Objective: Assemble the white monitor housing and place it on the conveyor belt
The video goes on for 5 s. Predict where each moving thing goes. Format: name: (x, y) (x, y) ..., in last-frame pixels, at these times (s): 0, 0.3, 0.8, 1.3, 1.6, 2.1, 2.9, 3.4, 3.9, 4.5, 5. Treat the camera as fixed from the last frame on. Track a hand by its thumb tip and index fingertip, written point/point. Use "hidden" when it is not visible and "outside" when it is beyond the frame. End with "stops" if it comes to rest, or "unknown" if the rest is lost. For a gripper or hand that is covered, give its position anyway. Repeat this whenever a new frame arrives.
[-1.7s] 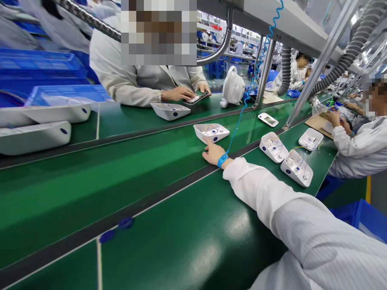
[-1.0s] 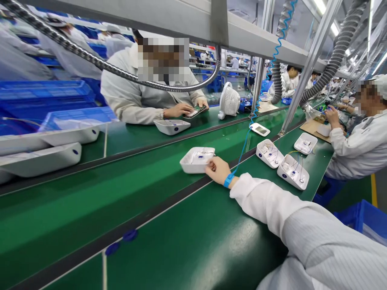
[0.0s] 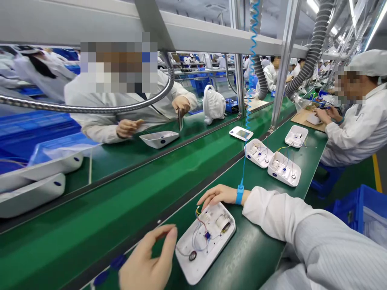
white housing base with wires: (206, 242) (210, 241) (201, 249) stops
white display panel with circuit board: (241, 133) (241, 133) (241, 133) (226, 141) (217, 140) outside outside outside outside outside outside
left hand: (170, 235)/(168, 235) (183, 233)/(180, 230) (161, 240)/(156, 235) (159, 240)/(139, 236) (154, 244)/(145, 234) outside/(148, 261) outside/(148, 255) outside/(176, 255) outside/(181, 259) outside/(186, 253) outside/(184, 258)
right hand: (208, 207)/(198, 205) (204, 207)/(198, 208) (211, 177)/(210, 172) (223, 148)/(231, 135) (222, 143)/(227, 141) (142, 246)/(165, 247) (165, 266)/(160, 276) (160, 289)/(167, 289) outside outside (153, 282)/(135, 271)

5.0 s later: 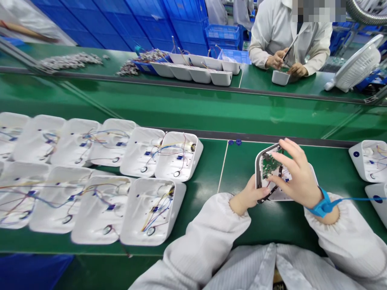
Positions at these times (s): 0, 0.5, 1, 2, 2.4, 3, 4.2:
left hand: (271, 190)/(276, 175) (272, 190)/(279, 172) (268, 185)/(275, 167) (269, 191)/(280, 173) (269, 190)/(280, 172) (267, 187)/(280, 175) (275, 191)/(280, 182)
right hand: (270, 172)/(268, 158) (298, 163)/(299, 148) (288, 165)/(285, 165) (285, 166)/(285, 172) (288, 164)/(287, 167) (287, 169)/(287, 173) (281, 172)/(285, 184)

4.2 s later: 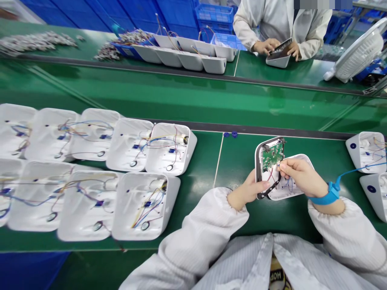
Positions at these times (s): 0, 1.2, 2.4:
right hand: (278, 164)/(282, 176) (278, 165)/(281, 168) (279, 167)/(279, 170)

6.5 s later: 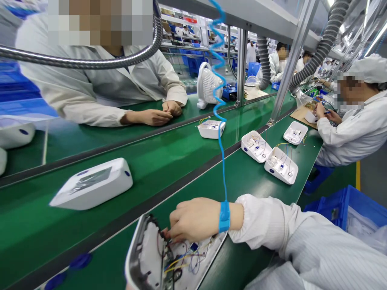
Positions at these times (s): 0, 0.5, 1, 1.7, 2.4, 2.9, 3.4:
white housing base with wires: (195, 256) (195, 256) (195, 256) (195, 256) (195, 256) (195, 256) (206, 240)
white display panel with circuit board: hidden hidden (154, 263) (163, 260) (166, 258) (181, 247) (207, 235)
right hand: (168, 243)/(176, 237) (170, 242)/(175, 240) (174, 240)/(180, 237) outside/(184, 258) (188, 252)/(185, 258) (188, 231)/(195, 230) (202, 212)/(201, 216)

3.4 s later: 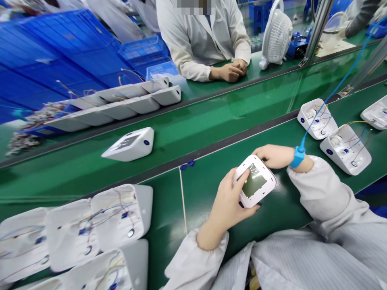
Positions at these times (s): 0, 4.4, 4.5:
white housing base with wires: (255, 184) (227, 185) (220, 185)
white display panel with circuit board: (254, 180) (220, 206) (215, 206)
left hand: (254, 204)/(248, 172) (245, 189)/(224, 155) (244, 187)/(219, 155)
right hand: (253, 163)/(251, 165) (255, 181)/(247, 152) (249, 183)/(242, 154)

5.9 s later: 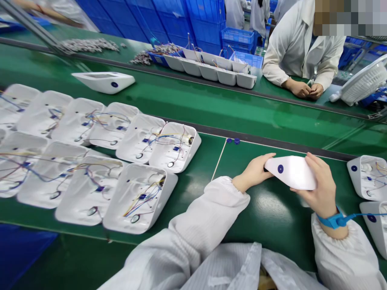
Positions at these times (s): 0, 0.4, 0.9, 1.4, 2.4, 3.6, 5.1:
white housing base with wires: (291, 172) (287, 167) (290, 169) (302, 129) (287, 122) stops
white display panel with circuit board: (288, 182) (287, 169) (288, 167) (301, 123) (288, 116) stops
left hand: (279, 175)/(279, 155) (277, 161)/(276, 157) (276, 158)/(278, 158) (280, 165)/(279, 154) (237, 144)/(240, 139) (227, 141)/(227, 141) (227, 148)/(228, 142)
right hand: (289, 185)/(305, 158) (318, 166)/(315, 152) (312, 162)/(302, 157) (314, 123)/(313, 123) (276, 154)/(274, 155) stops

